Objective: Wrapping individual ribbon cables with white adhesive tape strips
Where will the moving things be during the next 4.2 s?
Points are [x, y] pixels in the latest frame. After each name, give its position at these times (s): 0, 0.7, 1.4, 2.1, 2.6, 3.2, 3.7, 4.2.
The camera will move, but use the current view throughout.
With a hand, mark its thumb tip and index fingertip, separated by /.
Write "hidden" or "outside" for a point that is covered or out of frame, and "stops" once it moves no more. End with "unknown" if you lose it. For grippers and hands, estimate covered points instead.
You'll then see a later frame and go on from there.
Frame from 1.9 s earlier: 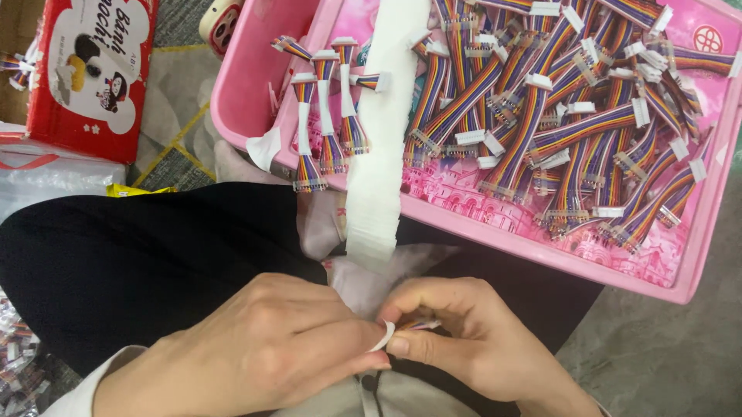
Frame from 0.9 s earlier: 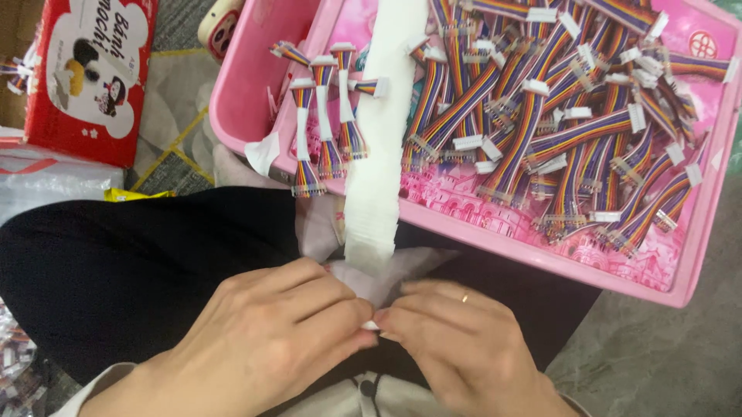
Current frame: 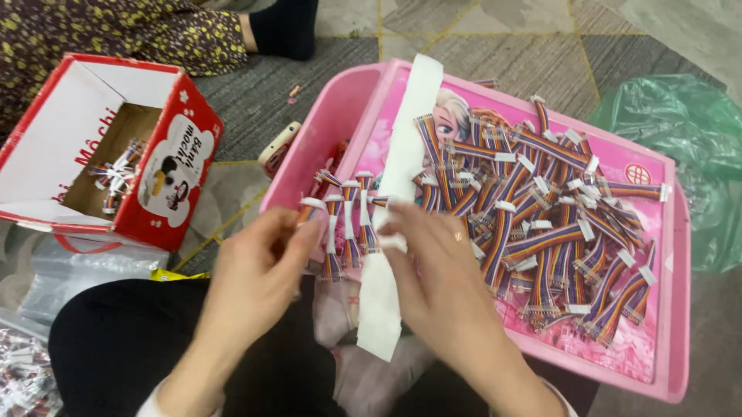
rainbow ribbon cable: [304, 232] [350, 218] [307, 206] hidden hidden hidden hidden hidden
bunch of taped ribbon cables: [348, 222] [346, 197] [324, 183] [102, 188] hidden hidden hidden hidden
rainbow ribbon cable: [499, 243] [499, 243] [499, 243] [499, 243] [501, 247] [394, 323] [369, 382] [388, 322]
left hand: [316, 226]/[313, 242] [362, 223]/[337, 227] [335, 210]/[335, 191] [122, 211]/[91, 208] [243, 210]/[244, 198] [391, 305]/[408, 304] [369, 402]/[376, 393] [352, 329]/[355, 316]
right hand: [389, 258]/[385, 213] [378, 215]/[374, 187] [356, 226]/[371, 195] [475, 274]/[506, 272] [498, 264]/[512, 255] [405, 343]/[390, 340] [379, 409]/outside [395, 342]/[384, 348]

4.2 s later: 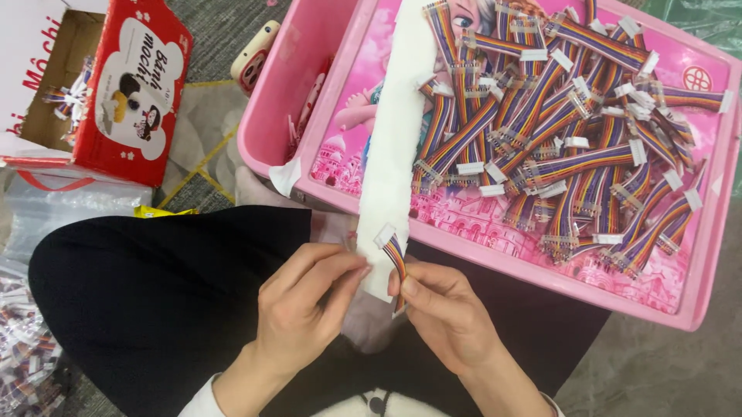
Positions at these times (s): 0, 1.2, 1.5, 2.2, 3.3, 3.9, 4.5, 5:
rainbow ribbon cable: [399, 269] [403, 272] [411, 266] [411, 267] [413, 262] [412, 260] [413, 260] [421, 253]
long white tape strip: [393, 137] [402, 143] [403, 142] [403, 144] [403, 141] [406, 130] [407, 133] [406, 139]
left hand: [357, 276]/[360, 262] [361, 275]/[363, 261] [362, 279]/[361, 271] [368, 273]/[369, 262] [369, 268]/[363, 259] [366, 270]/[364, 259] [367, 268]/[363, 258] [374, 314]/[379, 306]
right hand: [407, 288]/[394, 294] [405, 291]/[395, 299] [414, 284]/[404, 292] [414, 285]/[402, 289] [415, 280]/[403, 285] [415, 280]/[402, 284] [416, 278]/[403, 285] [427, 271]/[413, 277]

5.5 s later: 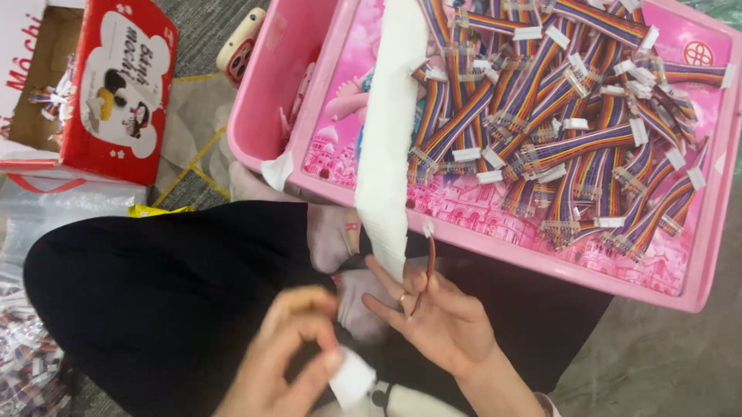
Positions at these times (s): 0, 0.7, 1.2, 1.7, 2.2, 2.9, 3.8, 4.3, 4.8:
rainbow ribbon cable: [430, 266] [425, 326] [372, 299] [366, 281] [349, 312] [394, 332] [377, 325] [377, 328] [369, 336]
small white tape piece: [351, 378] [363, 322] [369, 311] [361, 287] [365, 292] [383, 331] [373, 324] [376, 328] [375, 331]
left hand: [335, 361]/[332, 348] [369, 339]/[362, 258] [383, 317]/[372, 320] [378, 301]/[374, 294] [340, 356]/[361, 331] [367, 346]/[375, 332] [363, 337]/[360, 318] [363, 335]/[364, 320] [397, 365]/[379, 330]
right hand: [431, 286]/[427, 291] [431, 347]/[416, 359] [391, 325]/[378, 297] [397, 313]/[394, 293] [389, 332]/[389, 319] [398, 346]/[387, 330] [384, 331]/[383, 315] [391, 335]/[381, 322] [405, 343]/[398, 326]

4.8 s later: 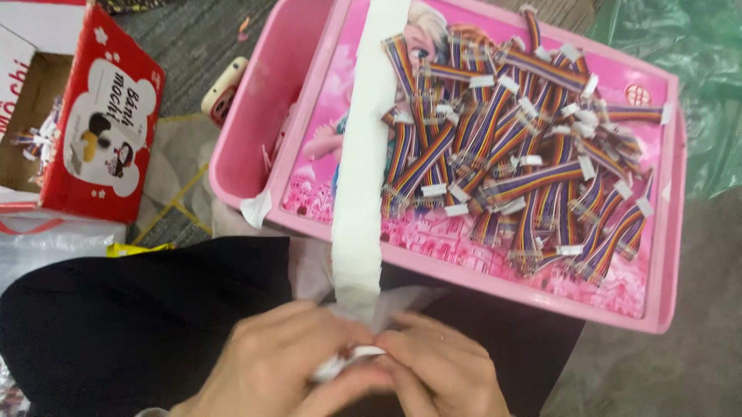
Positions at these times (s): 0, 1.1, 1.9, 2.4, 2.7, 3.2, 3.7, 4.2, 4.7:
rainbow ribbon cable: [357, 354] [317, 178] stops
rainbow ribbon cable: [422, 162] [444, 209] [357, 365] [378, 297] [372, 294] [380, 288] [420, 301] [424, 320] [371, 321]
long white tape strip: [364, 151] [364, 151] [364, 151] [364, 151] [353, 173] stops
small white tape piece: [363, 351] [316, 179] stops
small white tape piece: hidden hidden hidden hidden hidden hidden [360, 355] [374, 339] [370, 336]
left hand: [384, 382]/[367, 349] [362, 248]/[368, 189] [357, 386]/[365, 372] [336, 298]/[336, 282] [331, 293]/[334, 281] [341, 306]/[341, 289] [346, 363]/[324, 359] [351, 345]/[362, 338] [376, 337]/[361, 340]
right hand: [392, 362]/[384, 346] [453, 237]/[475, 201] [365, 385]/[349, 397] [384, 310]/[371, 323] [377, 309]/[369, 324] [387, 303]/[378, 317] [426, 312]/[418, 323] [432, 340]/[413, 344] [387, 352]/[374, 323]

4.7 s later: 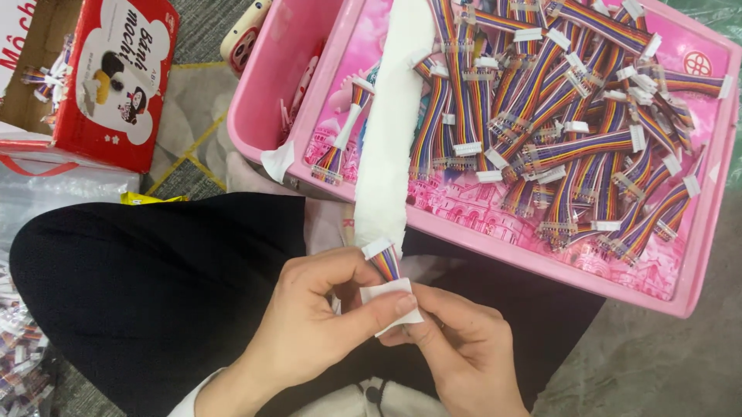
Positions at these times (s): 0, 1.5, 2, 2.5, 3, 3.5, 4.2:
rainbow ribbon cable: [392, 290] [404, 329] [386, 322] [389, 333] [363, 246] [343, 134] [346, 130]
rainbow ribbon cable: [463, 107] [463, 107] [463, 107] [463, 107] [463, 107] [463, 107] [450, 232]
small white tape piece: [391, 305] [393, 332] [382, 324] [388, 333] [362, 246] [343, 135] [345, 132]
left hand: [399, 307]/[382, 308] [384, 349]/[382, 339] [376, 331]/[368, 322] [369, 340]/[377, 316] [358, 255]/[350, 264] [328, 101]/[292, 142] [465, 222]/[481, 116]
right hand: [406, 322]/[394, 292] [406, 344]/[397, 326] [404, 332]/[392, 324] [395, 344]/[390, 322] [416, 292]/[419, 260] [454, 165]/[468, 138] [505, 231]/[522, 159]

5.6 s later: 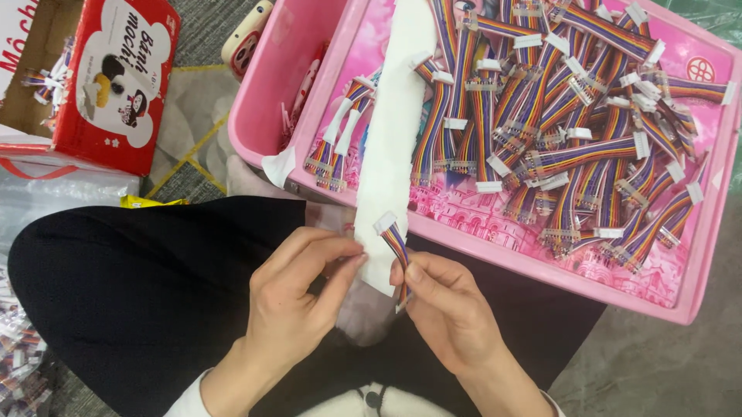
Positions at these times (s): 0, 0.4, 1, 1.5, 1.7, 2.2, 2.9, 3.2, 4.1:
rainbow ribbon cable: [401, 259] [405, 254] [399, 255] [402, 253] [400, 254] [411, 256] [427, 251] [437, 265] [433, 287]
small white tape piece: hidden hidden hidden hidden hidden hidden [373, 309] [362, 324] [389, 306]
left hand: [356, 265]/[356, 250] [365, 268]/[360, 252] [364, 270]/[361, 252] [367, 271]/[365, 259] [369, 264]/[358, 249] [363, 277]/[362, 266] [366, 341]/[371, 341] [354, 365]/[342, 351] [369, 317]/[376, 314]
right hand: [412, 272]/[398, 281] [416, 266]/[400, 274] [409, 267]/[395, 272] [410, 267]/[399, 275] [410, 266]/[398, 274] [424, 267]/[409, 271] [435, 266]/[420, 258] [443, 280]/[436, 279] [444, 297]/[416, 300]

